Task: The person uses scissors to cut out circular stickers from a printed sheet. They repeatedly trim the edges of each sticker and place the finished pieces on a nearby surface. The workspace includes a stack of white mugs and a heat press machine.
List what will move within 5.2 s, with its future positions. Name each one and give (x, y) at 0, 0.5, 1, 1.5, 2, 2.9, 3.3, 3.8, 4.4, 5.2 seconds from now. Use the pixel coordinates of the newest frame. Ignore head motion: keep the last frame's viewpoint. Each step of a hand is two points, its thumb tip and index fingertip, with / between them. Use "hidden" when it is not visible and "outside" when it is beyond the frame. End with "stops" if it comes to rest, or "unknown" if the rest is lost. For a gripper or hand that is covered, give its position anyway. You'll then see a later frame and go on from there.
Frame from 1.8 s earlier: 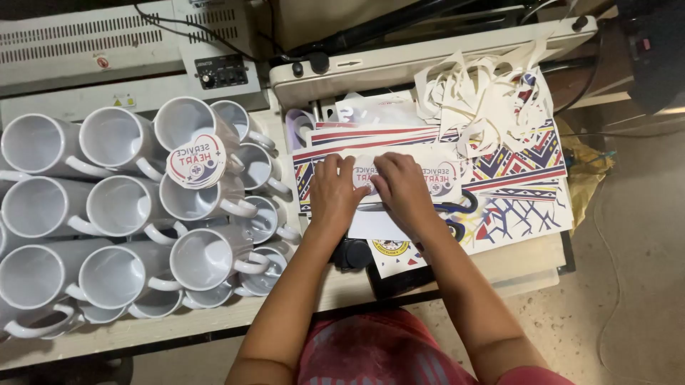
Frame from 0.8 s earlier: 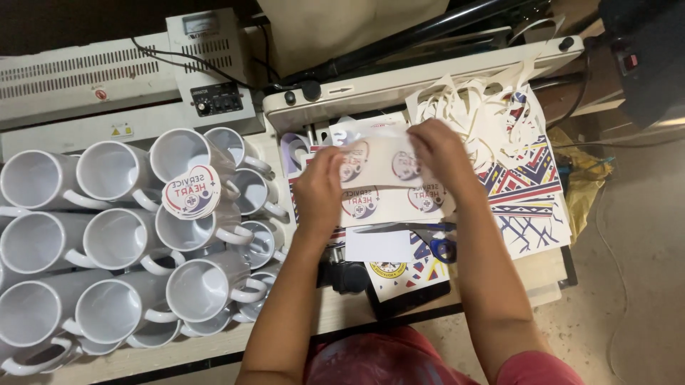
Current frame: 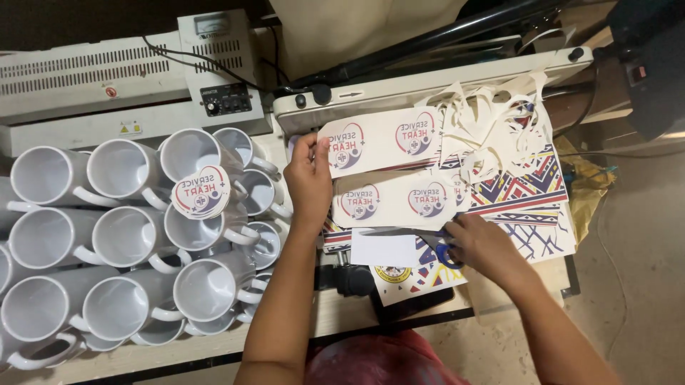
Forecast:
blue-handled scissors: (426, 236) (517, 217) (356, 315) (301, 292) (283, 232) (292, 213) (289, 217) (292, 226) (300, 252) (294, 292)
white paper strip with heart logos: (379, 140) (378, 127) (353, 86) (344, 66) (344, 44) (345, 53) (361, 72) (364, 86) (378, 128) (375, 162)
left hand: (327, 142)/(324, 141) (315, 137)/(316, 134) (289, 128)/(289, 120) (282, 126)/(281, 113) (285, 107)/(286, 97) (284, 108)/(285, 95) (297, 109)/(297, 100) (295, 114)/(295, 104) (304, 128)/(305, 118) (318, 141)/(320, 136)
right hand: (453, 254)/(453, 236) (537, 225)/(523, 196) (406, 258)/(365, 229) (365, 244)/(348, 214) (357, 215)/(332, 185) (343, 206)/(344, 195) (359, 207)/(343, 189) (350, 208)/(348, 196) (362, 219)/(360, 209) (387, 232)/(376, 217)

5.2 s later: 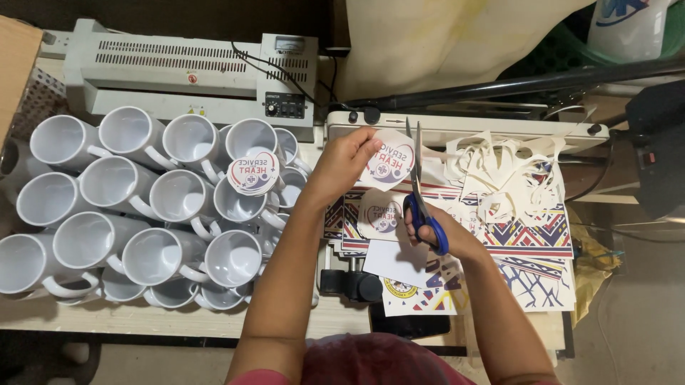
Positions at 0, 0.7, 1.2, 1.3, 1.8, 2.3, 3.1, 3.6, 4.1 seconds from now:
blue-handled scissors: (416, 192) (420, 202) (421, 207) (422, 209) (421, 206) (419, 200) (408, 195) (411, 199) (411, 201)
round heart-logo sticker: (389, 159) (387, 166) (386, 173) (385, 173) (386, 162) (387, 155) (387, 165) (383, 163) (381, 163)
left hand: (380, 142)/(380, 140) (384, 147)/(383, 148) (390, 151)/(389, 152) (389, 152)/(389, 151) (387, 162)/(383, 151) (392, 154)/(391, 152) (394, 167)/(393, 165) (386, 165)/(391, 160) (384, 164)/(389, 159)
right hand: (422, 232)/(408, 223) (423, 239)/(419, 234) (434, 248)/(420, 240) (437, 250)/(426, 241) (431, 246)/(423, 240) (428, 241)/(419, 231) (423, 235)/(397, 229) (418, 240)/(408, 233) (416, 241)/(407, 233)

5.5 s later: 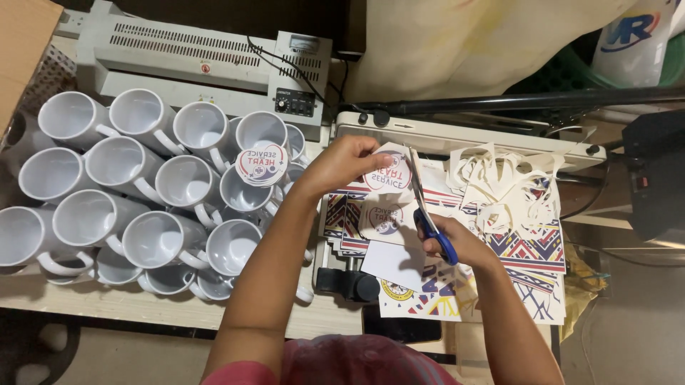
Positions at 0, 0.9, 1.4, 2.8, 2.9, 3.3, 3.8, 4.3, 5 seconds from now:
blue-handled scissors: (423, 210) (419, 203) (421, 202) (423, 205) (423, 205) (417, 204) (418, 216) (357, 141) (314, 131)
round heart-logo sticker: (387, 170) (394, 163) (392, 165) (392, 166) (391, 165) (387, 166) (378, 166) (259, 156) (258, 164)
left hand: (390, 161)/(374, 171) (402, 166)/(403, 169) (399, 166)/(403, 166) (395, 170)/(394, 176) (391, 168)/(393, 171) (386, 170)/(387, 173) (374, 164)/(379, 159) (258, 156)/(256, 131) (277, 192)/(247, 143)
right hand: (422, 248)/(423, 240) (419, 240)/(414, 235) (420, 238)/(417, 233) (424, 241)/(419, 234) (420, 242)/(419, 235) (421, 242)/(416, 236) (424, 248)/(418, 248) (330, 179)/(338, 167) (285, 155)/(299, 151)

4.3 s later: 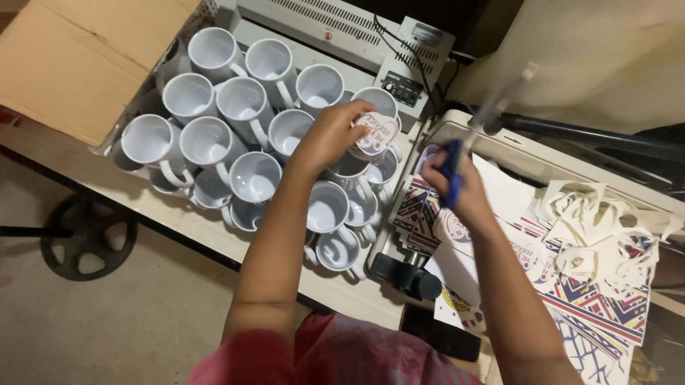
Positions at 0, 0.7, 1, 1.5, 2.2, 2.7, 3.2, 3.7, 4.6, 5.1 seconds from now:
blue-handled scissors: (467, 144) (421, 124) (414, 121) (419, 129) (522, 205) (526, 204) (580, 171) (528, 211) (472, 217) (470, 211)
white paper strip with heart logos: (505, 192) (505, 192) (505, 192) (505, 192) (476, 198) (481, 188) (491, 193) (447, 126) (462, 136) (468, 143)
left hand: (366, 131)/(373, 108) (369, 170)/(357, 117) (369, 166)/(359, 117) (365, 169)/(361, 124) (449, 188)/(464, 173) (482, 185)/(484, 181) (500, 172)/(498, 150) (458, 130)/(455, 125) (471, 137)/(468, 144) (478, 146)/(468, 154)
right hand: (426, 173)/(435, 165) (386, 139)/(398, 139) (381, 138)/(395, 138) (389, 143)/(396, 149) (521, 226)/(529, 219) (519, 216)/(531, 212) (543, 189)/(549, 184) (520, 248)/(503, 221) (466, 248)/(456, 246) (470, 238)/(447, 235)

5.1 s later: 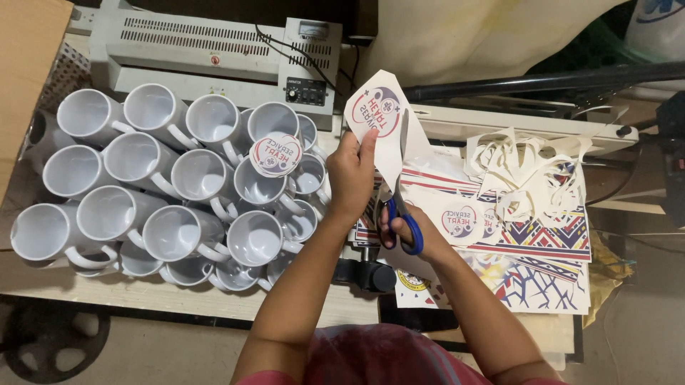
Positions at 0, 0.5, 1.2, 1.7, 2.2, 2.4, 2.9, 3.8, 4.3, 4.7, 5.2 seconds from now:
blue-handled scissors: (394, 195) (399, 192) (415, 186) (417, 179) (424, 181) (427, 183) (428, 192) stops
white paper strip with heart logos: (385, 122) (390, 127) (401, 138) (398, 141) (398, 149) (395, 151) (390, 152) (389, 154) (391, 148) (392, 146) (393, 142)
left hand: (374, 133)/(371, 142) (383, 139)/(378, 153) (394, 146)/(394, 147) (390, 145)/(394, 146) (390, 154)/(399, 157) (389, 155)/(398, 158) (380, 143)/(380, 145) (363, 137)/(379, 133) (401, 157)/(410, 160) (403, 158)/(411, 168) (402, 156)/(405, 177)
right hand: (399, 224)/(385, 223) (400, 216)/(383, 216) (415, 213)/(393, 208) (420, 212)/(406, 208) (434, 216)/(415, 211) (434, 221)/(423, 217) (427, 229)/(426, 222) (424, 227)/(420, 223) (424, 230)/(409, 221) stops

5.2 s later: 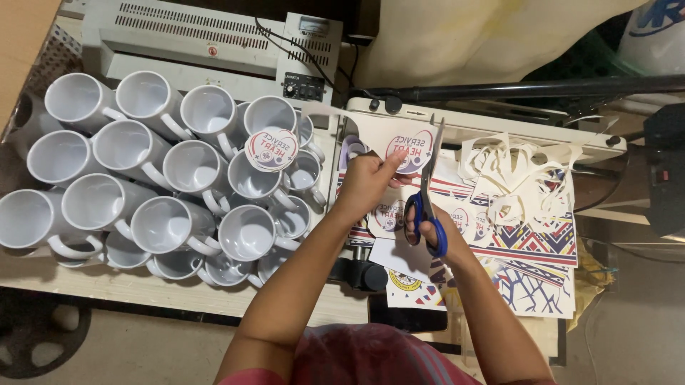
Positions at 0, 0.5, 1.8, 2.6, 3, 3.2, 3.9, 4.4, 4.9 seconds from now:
blue-handled scissors: (425, 189) (427, 187) (425, 199) (423, 207) (421, 206) (417, 201) stops
white paper strip with heart logos: (396, 140) (399, 139) (401, 130) (414, 140) (414, 143) (415, 142) (416, 149) (411, 154) (408, 161)
left hand: (404, 155)/(405, 176) (404, 154)/(404, 172) (392, 142)/(391, 152) (398, 145)/(392, 147) (401, 148)/(395, 151) (402, 150)/(398, 152) (406, 153)/(403, 152) (400, 150)/(396, 153) (397, 149)/(397, 152)
right hand: (421, 228)/(410, 222) (429, 226)/(411, 217) (418, 232)/(419, 227) (423, 246)/(425, 234) (429, 246)/(418, 237) (425, 242)/(412, 237) (435, 233)/(399, 225) (419, 235)/(411, 227) (422, 235)/(414, 227)

